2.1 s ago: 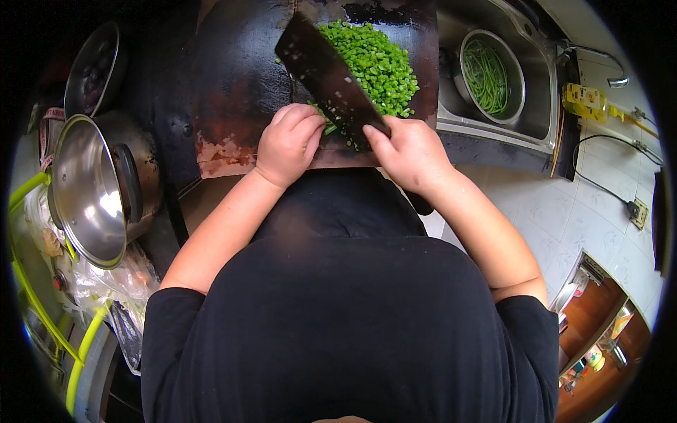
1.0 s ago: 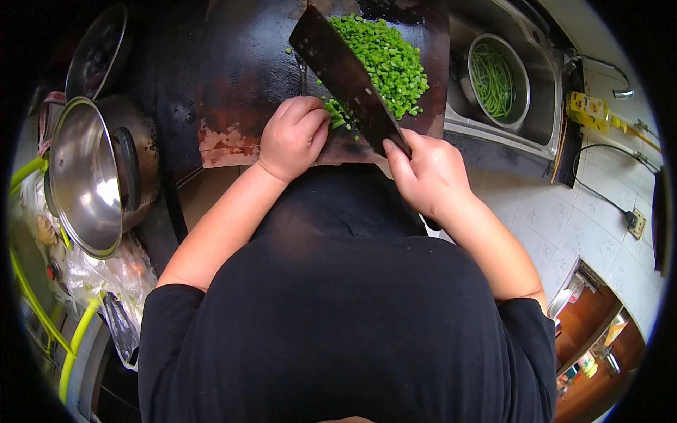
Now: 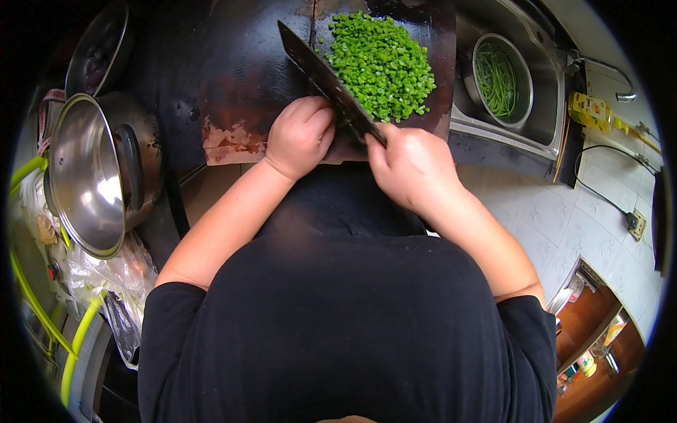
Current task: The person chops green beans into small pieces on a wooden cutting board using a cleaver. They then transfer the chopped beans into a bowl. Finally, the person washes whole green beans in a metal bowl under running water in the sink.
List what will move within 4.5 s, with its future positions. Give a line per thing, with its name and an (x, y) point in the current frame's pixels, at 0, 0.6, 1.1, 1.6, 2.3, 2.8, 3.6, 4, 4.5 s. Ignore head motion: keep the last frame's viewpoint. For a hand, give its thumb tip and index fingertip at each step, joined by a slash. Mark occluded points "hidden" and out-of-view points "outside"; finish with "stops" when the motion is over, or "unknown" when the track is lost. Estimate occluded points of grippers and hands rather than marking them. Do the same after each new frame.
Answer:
cleaver with wooden handle: (333, 85) (347, 89) (357, 78) (341, 94) (338, 94) (342, 89) (339, 98) (352, 84) (342, 93)
bunch of long green beans: (340, 117) (333, 114) (333, 110) (331, 116) (327, 114) (325, 113) (326, 119) (329, 118) (318, 122)
left hand: (330, 121)/(333, 113) (328, 123)/(329, 117) (326, 126)/(326, 118) (321, 124)/(323, 114) (322, 125)/(322, 117) (319, 128)/(319, 120) (320, 126)/(319, 122) (322, 126)/(320, 121) (307, 110)/(312, 102)
right hand: (371, 139)/(379, 142) (385, 146)/(390, 145) (388, 133)/(393, 136) (375, 150)/(385, 153) (371, 148)/(380, 149) (381, 150)/(387, 146) (375, 154)/(381, 153) (382, 140)/(390, 143) (379, 145)/(387, 147)

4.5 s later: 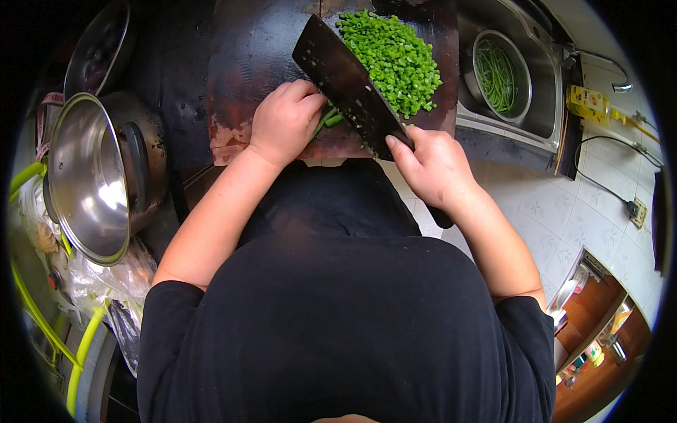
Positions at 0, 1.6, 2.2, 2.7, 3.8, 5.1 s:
cleaver with wooden handle: (353, 89) (350, 79) (335, 88) (337, 96) (333, 95) (334, 102)
left hand: (317, 107)/(322, 99) (324, 122)/(323, 114) (324, 124)/(325, 119) (323, 130)/(327, 121) (323, 137)/(327, 126) (323, 138)/(328, 128)
right hand: (393, 141)/(399, 142) (387, 136)/(391, 135) (373, 138)/(383, 144) (380, 147)/(389, 148) (382, 146)/(388, 143) (382, 151)/(391, 150)

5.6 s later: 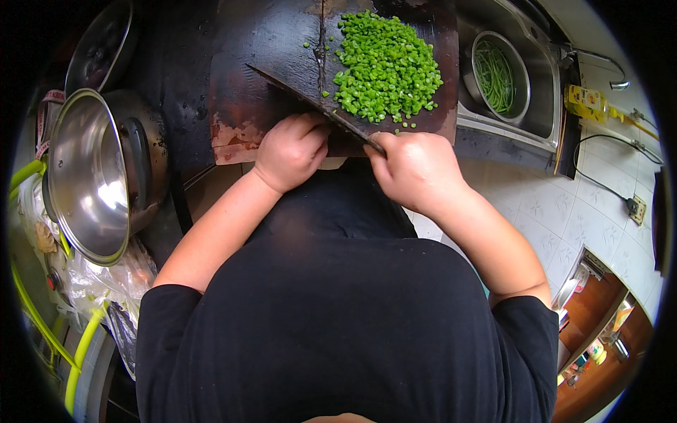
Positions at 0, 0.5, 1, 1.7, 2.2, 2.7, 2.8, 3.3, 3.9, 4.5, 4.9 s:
cleaver with wooden handle: (319, 109) (317, 109) (382, 66) (345, 87) (345, 87) (350, 87) (352, 85) (351, 88) (350, 94) (354, 94) (348, 90)
left hand: (323, 141)/(328, 128) (322, 141)/(327, 132) (322, 130)/(326, 122) (336, 125)/(339, 116) (334, 128)/(339, 118) (332, 127)/(338, 119) (331, 127)/(338, 118) (331, 126)/(337, 118) (335, 119)/(337, 110) (332, 126)/(329, 117) (326, 122)/(327, 115)
right hand: (374, 153)/(381, 150) (370, 153)/(375, 148) (421, 95)/(431, 106) (395, 129)/(405, 131) (392, 125)/(405, 128) (399, 125)/(408, 129) (402, 130)/(412, 133) (403, 133)/(414, 137) (399, 134)/(411, 135) (407, 138)/(416, 139) (401, 134)/(412, 137)

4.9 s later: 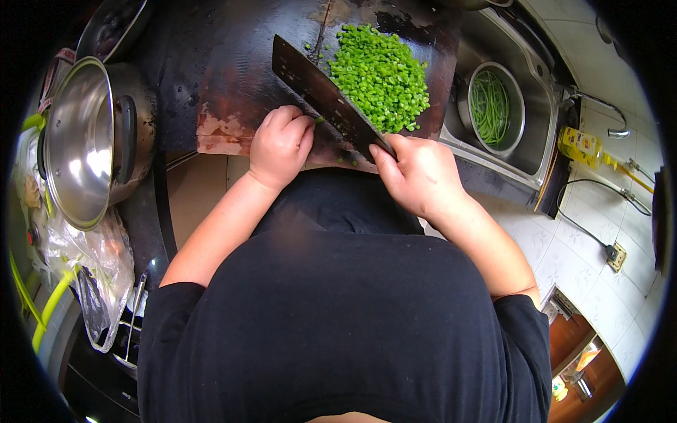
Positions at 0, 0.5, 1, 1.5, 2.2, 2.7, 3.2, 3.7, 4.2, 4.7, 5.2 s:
cleaver with wooden handle: (332, 100) (334, 89) (333, 105) (355, 82) (397, 83) (415, 77) (412, 77) (356, 139) (305, 140) (311, 146) (410, 31)
pile of chopped green beans: (380, 77) (380, 77) (380, 77) (380, 77) (380, 77) (380, 77) (380, 77) (409, 89) (394, 82) (380, 76) (380, 76)
left hand: (309, 127)/(311, 121) (310, 126)/(311, 121) (308, 125)/(309, 120) (317, 120)/(318, 117) (386, 121)/(398, 73) (387, 157)/(411, 107) (379, 134)/(394, 88) (357, 146)/(368, 63) unknown
right hand: (375, 151)/(387, 155) (371, 133)/(385, 139) (372, 157)/(384, 161) (392, 131)/(395, 139) (448, 139)/(435, 156) (472, 133)/(457, 141) (467, 142)/(452, 142) (453, 177)/(456, 160) (404, 160)/(411, 157) (413, 162)/(418, 158) (471, 90)/(475, 72)

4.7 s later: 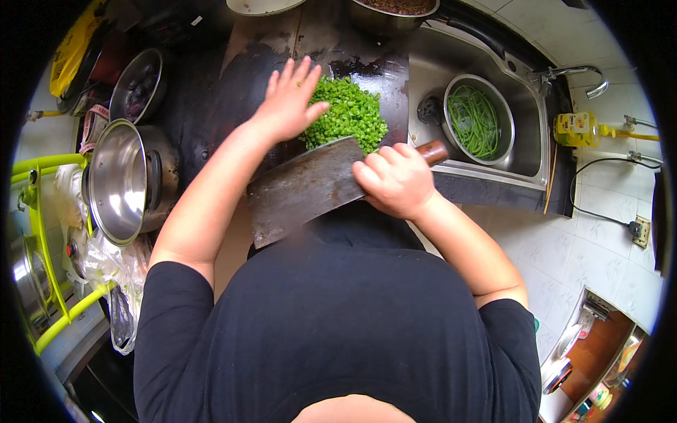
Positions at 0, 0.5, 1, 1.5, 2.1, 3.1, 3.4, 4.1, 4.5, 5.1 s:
cleaver with wooden handle: (312, 188) (386, 65) (361, 57) (535, 110) stops
white bowl with pink rim and elephant drawing: hidden hidden hidden (572, 321) (572, 321) (564, 326) (557, 286) (531, 304) (493, 299) (451, 265)
left hand: (323, 104)/(317, 67) (313, 120)/(317, 110) (260, 101)/(286, 99) (258, 76)/(281, 81) (350, 48)/(338, 54) (540, 225)/(539, 227) (532, 238)/(531, 238) (523, 333)/(514, 306) (471, 326)/(457, 308) (435, 297)/(415, 278)
right hand: (367, 179)/(368, 174) (424, 106)/(422, 87) (394, 84)/(393, 67) (363, 129)/(371, 118) (464, 284)/(463, 278) (555, 342)/(556, 338) (566, 316)/(571, 306) (553, 302)/(548, 288) (562, 222)/(553, 207) (524, 135)/(515, 113)

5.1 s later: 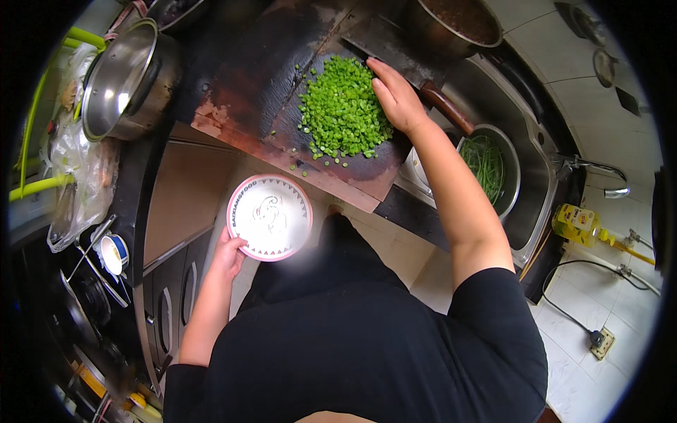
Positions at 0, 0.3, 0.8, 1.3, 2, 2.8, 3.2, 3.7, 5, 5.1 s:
white bowl with pink rim and elephant drawing: (270, 217) (289, 207) (307, 195) (307, 198) (303, 200) (303, 197) (298, 197) (295, 196) (283, 192) (282, 193)
pile of chopped green beans: (344, 109) (340, 109) (329, 125) (314, 128) (326, 124) (287, 160) (314, 160) (296, 192) (280, 192) (279, 192)
left hand: (245, 243)/(241, 216) (263, 229)/(261, 205) (281, 215)/(280, 189) (284, 219)/(282, 190) (277, 220)/(276, 194) (279, 217)/(278, 190) (271, 218)/(270, 191) (266, 214)/(268, 188) (256, 212)/(258, 186) (255, 213)/(257, 187)
right hand: (374, 83)/(372, 63) (370, 90)/(364, 72) (363, 136)/(366, 126) (307, 211)/(308, 197) (343, 60)/(337, 54) (312, 190)/(305, 185) (352, 77)/(345, 71) (313, 101)/(307, 103) (272, 158)/(267, 158) (284, 110)/(279, 106)

